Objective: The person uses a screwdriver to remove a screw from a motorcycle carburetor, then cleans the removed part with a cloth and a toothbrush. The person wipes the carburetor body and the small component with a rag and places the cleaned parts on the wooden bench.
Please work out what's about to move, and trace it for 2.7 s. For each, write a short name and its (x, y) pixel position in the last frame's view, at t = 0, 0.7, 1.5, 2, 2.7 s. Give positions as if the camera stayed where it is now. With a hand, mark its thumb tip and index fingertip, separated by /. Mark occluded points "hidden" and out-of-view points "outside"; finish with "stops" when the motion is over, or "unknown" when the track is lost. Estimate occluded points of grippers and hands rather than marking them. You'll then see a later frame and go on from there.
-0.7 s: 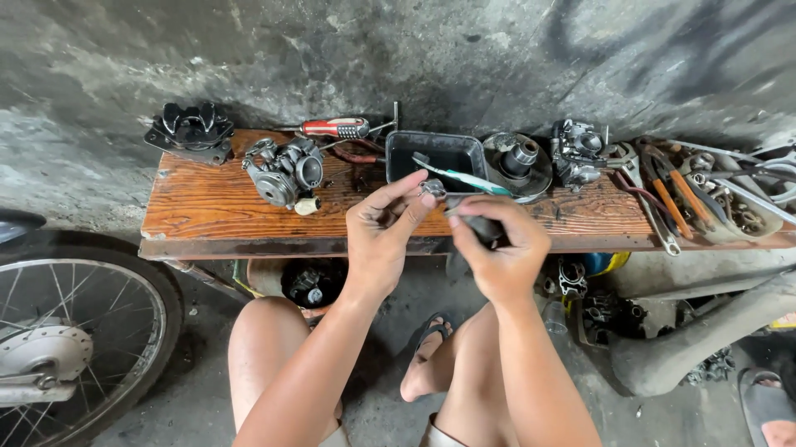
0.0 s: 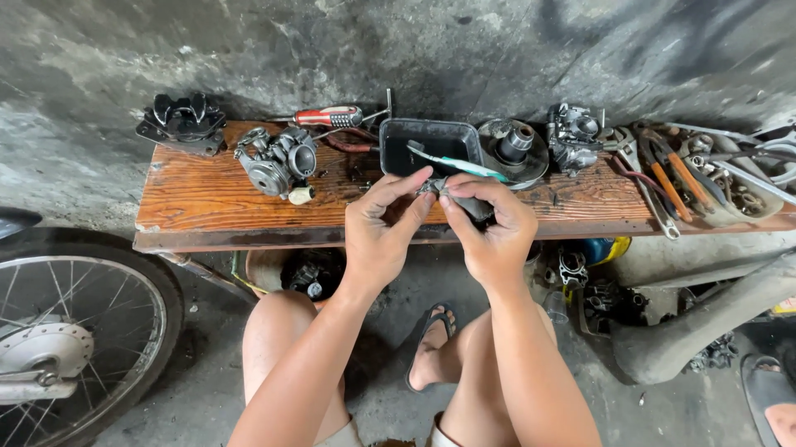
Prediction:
small metal carburetor part: (432, 187) (430, 140) (426, 145) (413, 149) (418, 166)
gray rag: (473, 209) (479, 159) (444, 165) (449, 185) (453, 175)
left hand: (432, 198)/(427, 172) (427, 150)/(424, 118) (428, 161)/(414, 138) (415, 161)/(403, 127) (420, 177)/(418, 157)
right hand: (442, 197)/(453, 196) (448, 163)/(458, 149) (435, 140)/(440, 132) (455, 149)/(461, 139) (440, 151)/(445, 149)

